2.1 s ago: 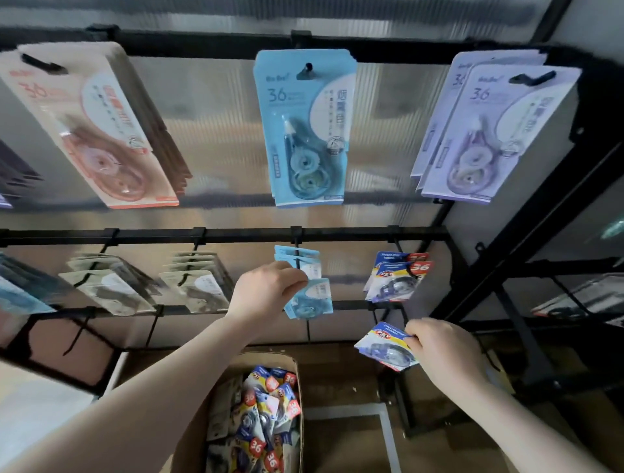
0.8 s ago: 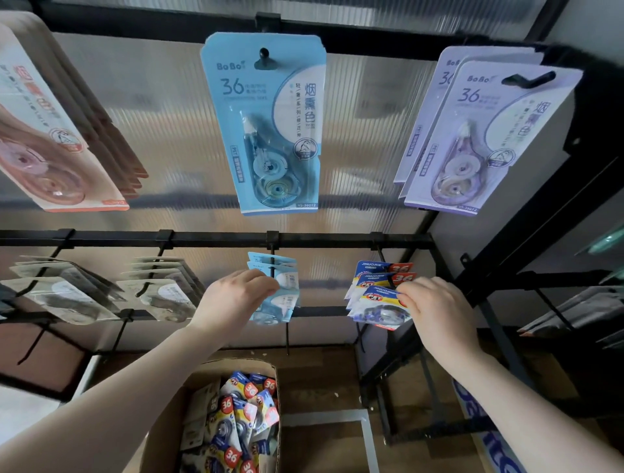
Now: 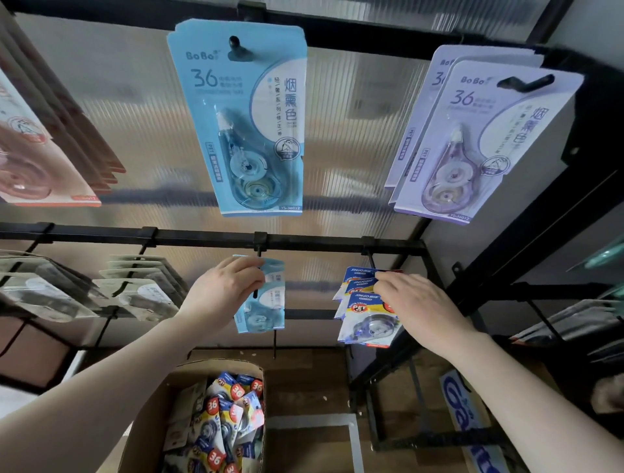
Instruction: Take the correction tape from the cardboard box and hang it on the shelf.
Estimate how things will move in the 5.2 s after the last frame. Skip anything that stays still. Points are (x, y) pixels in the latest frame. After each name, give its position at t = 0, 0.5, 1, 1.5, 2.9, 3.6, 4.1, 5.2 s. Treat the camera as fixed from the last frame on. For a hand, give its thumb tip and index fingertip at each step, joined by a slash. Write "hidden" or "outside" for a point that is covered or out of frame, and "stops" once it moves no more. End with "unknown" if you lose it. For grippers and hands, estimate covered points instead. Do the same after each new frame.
light blue correction tape pack: (260, 307) (261, 301) (262, 298) (262, 298) (267, 296) stops
blue, red and white correction tape pack: (371, 321) (367, 314) (378, 321) (371, 310) (370, 297) stops
blue, red and white correction tape pack: hidden hidden hidden hidden hidden (158, 431) (158, 431) (192, 429)
left hand: (249, 297)/(257, 286) (251, 291)/(259, 279) (252, 285)/(259, 275) (253, 285)/(260, 272) (188, 348)/(191, 322) (104, 389)/(116, 376) (150, 435)/(150, 411) outside/(178, 455)
right hand: (373, 314)/(368, 280) (398, 338)/(391, 308) (376, 306)/(368, 281) (377, 294)/(366, 283) (325, 338)/(323, 312) (242, 409)/(244, 376) (233, 421)/(237, 400) (224, 449)/(225, 451)

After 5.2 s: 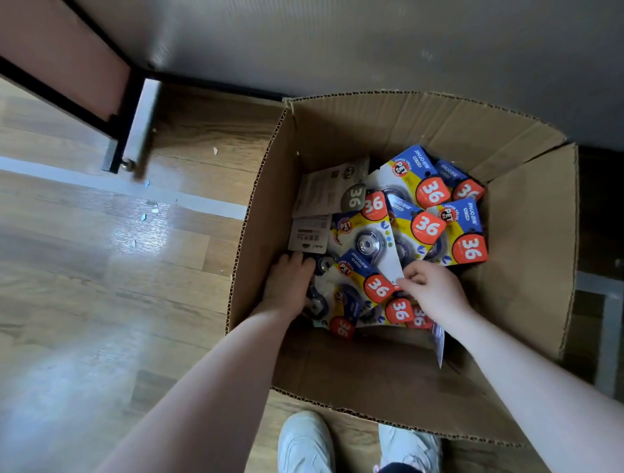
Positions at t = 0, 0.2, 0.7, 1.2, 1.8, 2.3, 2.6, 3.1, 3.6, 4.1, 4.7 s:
blue, red and white correction tape pack: (368, 239) (391, 242) (397, 250) (396, 251) (396, 262) (484, 258) outside hidden hidden hidden hidden
blue, red and white correction tape pack: (322, 304) (316, 307) (318, 297) (344, 296) (338, 293) (362, 289) (470, 263) hidden hidden hidden hidden
left hand: (312, 298)/(313, 264) (308, 295)/(311, 267) (342, 327)/(342, 308) (352, 299)/(374, 287) (357, 302)/(349, 302) (356, 242)/(350, 240) (453, 110)/(429, 109) unknown
right hand: (396, 278)/(399, 282) (434, 261)/(435, 265) (428, 272)/(437, 266) (443, 265)/(450, 234) (376, 233)/(364, 207) (487, 209)/(460, 197) outside unknown

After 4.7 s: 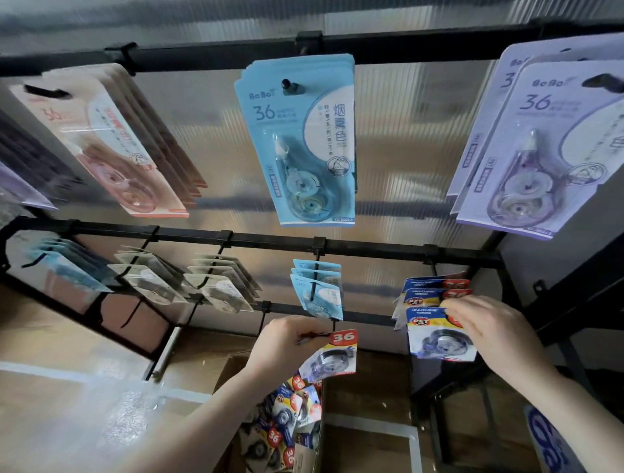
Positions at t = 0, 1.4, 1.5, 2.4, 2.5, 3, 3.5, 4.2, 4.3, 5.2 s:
blue, red and white correction tape pack: (441, 335) (430, 316) (430, 316) hidden hidden hidden hidden hidden hidden hidden
blue, red and white correction tape pack: (330, 357) (242, 386) (208, 389) (139, 371) (143, 363) (139, 351) (140, 338) (138, 337) (138, 336) (151, 316)
left hand: (331, 336)/(333, 332) (236, 366)/(235, 365) (200, 372)/(199, 369) (131, 362)/(131, 359) (132, 357)/(133, 354) (129, 340)/(128, 341) (127, 328)/(128, 324) (118, 323)/(120, 321) (119, 323)/(123, 320) (129, 308)/(130, 296)
right hand: (455, 319)/(452, 311) (347, 344)/(345, 323) (311, 347)/(308, 330) (201, 352)/(199, 341) (208, 356)/(205, 346) (204, 373)/(199, 361) (196, 373)/(192, 362) (203, 372)/(198, 359) (206, 371)/(200, 359) (226, 376)/(223, 360)

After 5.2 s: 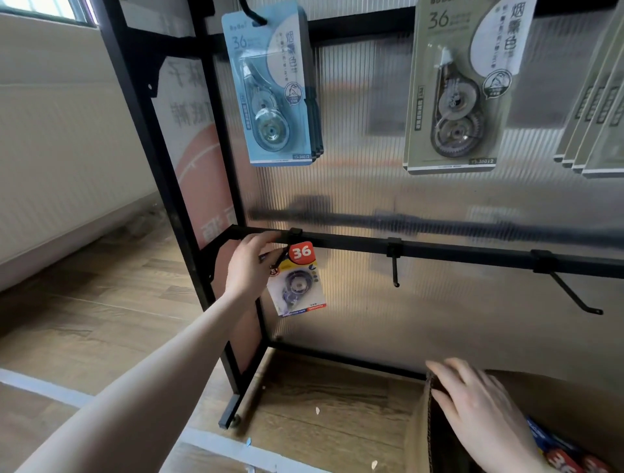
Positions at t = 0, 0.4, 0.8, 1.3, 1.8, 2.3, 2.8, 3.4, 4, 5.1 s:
blue, red and white correction tape pack: hidden hidden outside outside (475, 466) (476, 467) (485, 458) (499, 441) (427, 373) (282, 296)
blue, red and white correction tape pack: outside outside outside outside outside outside outside outside (534, 395) (367, 366)
left hand: (275, 250)/(278, 232) (294, 320)/(271, 278) (420, 385)/(404, 334) (518, 457)/(495, 395) (465, 472)/(474, 434) outside/(486, 428) (489, 444)/(484, 434) (495, 398)/(499, 392) (411, 326)/(407, 324) (261, 264)/(271, 257)
right hand: (438, 415)/(433, 376) (509, 437)/(511, 405) (572, 455)/(563, 411) outside/(609, 455) outside outside outside outside (540, 360)/(539, 363) (366, 331)/(369, 330)

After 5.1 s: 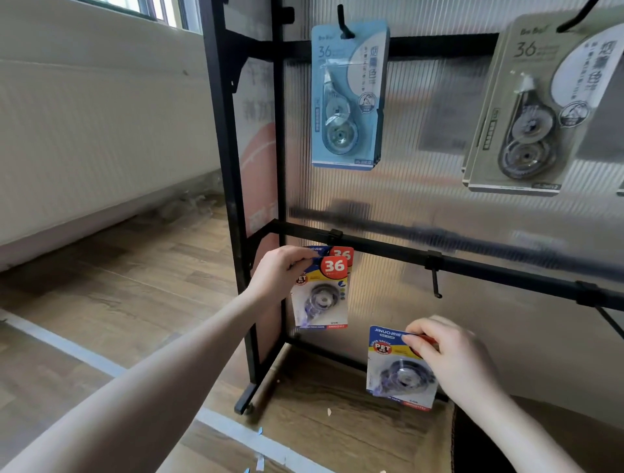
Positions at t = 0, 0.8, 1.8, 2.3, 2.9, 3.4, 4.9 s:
blue, red and white correction tape pack: (402, 369) (373, 343) (324, 295) (322, 288) (322, 279) stops
left hand: (305, 259)/(314, 253) (279, 285)/(277, 258) (261, 370)/(264, 340) (285, 373)/(288, 340) (341, 385)/(326, 341) (519, 458)/(501, 400) outside
right hand: (403, 336)/(405, 335) (371, 307)/(374, 303) (314, 256)/(317, 247) (324, 271)/(332, 259) (398, 346)/(399, 321) outside/(580, 459) outside

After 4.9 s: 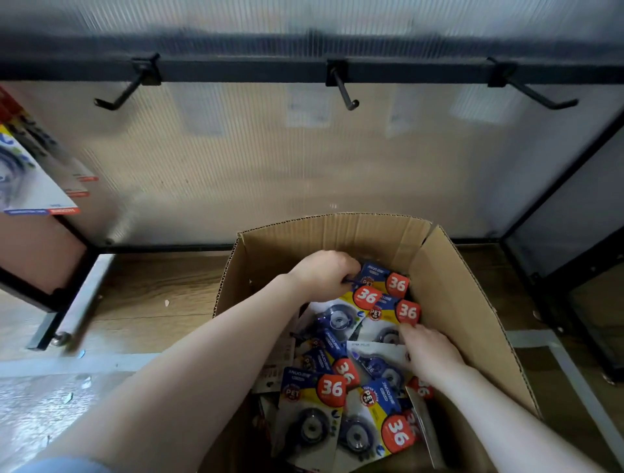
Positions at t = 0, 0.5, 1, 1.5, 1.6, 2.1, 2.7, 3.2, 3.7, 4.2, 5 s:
blue, red and white correction tape pack: (338, 312) (319, 313) (307, 297) (200, 233) (131, 222) outside outside outside outside outside outside
blue, red and white correction tape pack: (385, 369) (381, 367) (386, 348) (298, 288) (229, 263) outside outside outside outside outside outside
left hand: (347, 278)/(344, 277) (326, 276)/(333, 272) (309, 266)/(307, 263) (186, 180)/(191, 177) (119, 161)/(130, 160) outside outside outside outside outside outside
right hand: (401, 349)/(395, 331) (394, 339)/(404, 335) (398, 324)/(407, 323) (330, 224)/(339, 229) (295, 197)/(300, 208) (110, 155)/(125, 165) (68, 127)/(79, 134) (82, 126)/(76, 114) (103, 96)/(100, 97) (100, 97)/(86, 84) (111, 94)/(78, 80)

